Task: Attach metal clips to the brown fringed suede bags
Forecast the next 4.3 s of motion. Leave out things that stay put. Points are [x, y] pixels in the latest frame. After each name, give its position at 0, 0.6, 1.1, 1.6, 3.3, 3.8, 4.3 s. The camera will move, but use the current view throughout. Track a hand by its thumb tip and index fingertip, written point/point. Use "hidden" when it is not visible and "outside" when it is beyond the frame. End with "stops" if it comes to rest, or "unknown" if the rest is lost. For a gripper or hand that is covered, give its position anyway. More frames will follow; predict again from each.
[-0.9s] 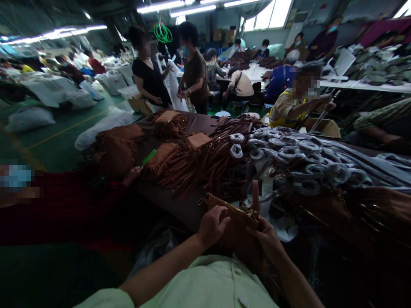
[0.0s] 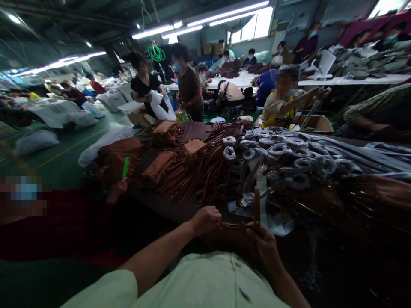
brown fringed suede bag: [232, 236] [230, 240] [231, 231] [220, 232] [215, 232] [219, 232] [225, 228]
left hand: [219, 224]/[216, 223] [221, 228]/[221, 228] [218, 222]/[219, 221] [222, 231]/[229, 224] unknown
right hand: [249, 230]/[250, 226] [251, 235]/[250, 230] [250, 226]/[253, 229] [236, 230]/[232, 233] [240, 232]/[235, 228] [241, 229]/[235, 226] [244, 228]/[238, 223]

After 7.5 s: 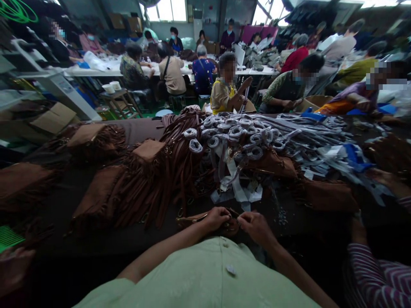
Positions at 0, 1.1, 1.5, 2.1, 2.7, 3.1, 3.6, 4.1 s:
coiled strap wrapped in white: [191, 133] [191, 133] [191, 133] [191, 133] [205, 172] [207, 179] [208, 179] [207, 190]
coiled strap wrapped in white: [196, 146] [196, 146] [196, 146] [195, 146] [194, 184] [193, 183] [187, 188] [187, 188]
left hand: [229, 218]/[230, 217] [226, 215]/[226, 216] [224, 214]/[226, 214] [202, 152]/[199, 148] [189, 191]/[193, 191] [195, 182]/[196, 180] [201, 177]/[207, 180] [212, 195]/[208, 189]
right hand: [241, 216]/[239, 222] [231, 220]/[229, 220] [228, 215]/[227, 218] stops

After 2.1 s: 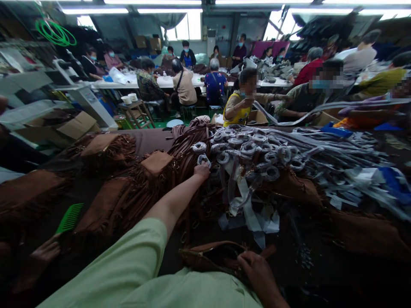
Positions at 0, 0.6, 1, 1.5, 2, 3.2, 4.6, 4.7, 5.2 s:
brown fringed suede bag: [217, 258] [216, 259] [215, 261] [217, 260] [215, 256] [225, 258] [229, 261] [230, 262] [231, 264]
coiled strap wrapped in white: [200, 147] [214, 191] [215, 200] [216, 199] [215, 215] [214, 228] hidden hidden [209, 238]
coiled strap wrapped in white: [204, 161] [201, 205] [199, 203] [193, 210] stops
left hand: [211, 170]/[208, 165] [195, 215]/[199, 215] [203, 205]/[204, 202] [209, 199]/[216, 203] [221, 223]/[217, 215] [231, 242]/[235, 242] [239, 232]/[238, 234] [239, 231]/[237, 235] [243, 242]/[242, 242]
right hand: [240, 256]/[238, 264] [240, 256]/[238, 263] [240, 256]/[238, 263] [240, 257]/[238, 265] [240, 254]/[238, 260] [239, 248]/[238, 256] [258, 229]/[255, 227] [259, 227]/[256, 225] [253, 234]/[252, 234]

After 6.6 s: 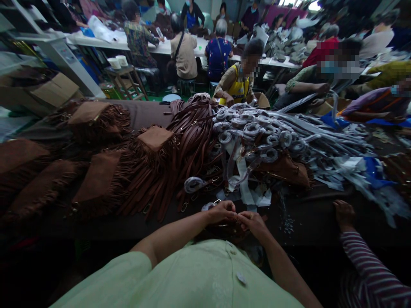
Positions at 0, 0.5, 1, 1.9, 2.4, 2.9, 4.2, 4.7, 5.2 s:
brown fringed suede bag: [225, 231] [223, 233] [217, 229] [219, 230] [216, 229] [219, 227] [245, 212] hidden hidden
coiled strap wrapped in white: [209, 207] [209, 207] [213, 209] [237, 219] [220, 228] hidden hidden hidden hidden
left hand: [237, 216]/[234, 211] [237, 221]/[233, 215] [214, 209]/[211, 202] [217, 214]/[217, 216] [214, 219]/[216, 216] [194, 225]/[197, 223] [239, 203]/[240, 191] [197, 214]/[195, 207] [195, 185]/[196, 184]
right hand: [237, 215]/[236, 220] [235, 220]/[238, 228] [234, 218]/[232, 222] [237, 225]/[236, 215] [227, 230]/[221, 227] [200, 228]/[204, 221] unknown

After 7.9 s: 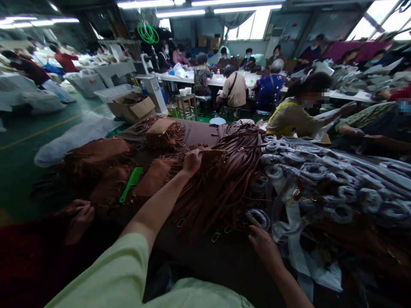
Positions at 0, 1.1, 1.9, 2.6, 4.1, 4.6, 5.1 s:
brown fringed suede bag: [211, 161] [276, 295] [278, 294] [279, 297] [258, 286] [255, 283] [256, 280]
left hand: [201, 153]/[201, 154] [284, 300]/[278, 282] [288, 280]/[274, 263] [278, 300]/[274, 282] outside unknown
right hand: [251, 235]/[249, 226] [299, 288]/[286, 256] outside/[313, 288] outside/[314, 293] [300, 287]/[292, 269] [301, 292]/[292, 274] [303, 286]/[292, 267]

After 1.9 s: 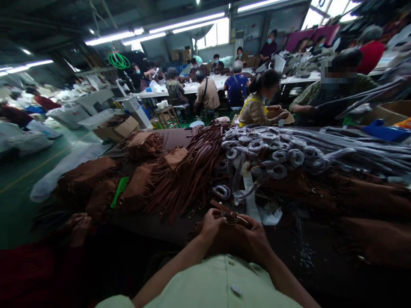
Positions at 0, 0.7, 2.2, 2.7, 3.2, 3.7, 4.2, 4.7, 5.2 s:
brown fringed suede bag: [230, 235] [232, 238] [219, 235] [218, 234] [220, 231] [221, 229] [223, 229] stops
left hand: [225, 219]/[220, 213] [221, 234]/[219, 224] [227, 247]/[224, 249] unknown
right hand: [237, 226]/[237, 216] [245, 233]/[243, 222] [238, 223]/[237, 216] [239, 226]/[236, 218] [239, 222]/[236, 214] [239, 219]/[235, 211] [236, 227]/[231, 222] [288, 212]/[286, 215] [280, 202]/[285, 205]

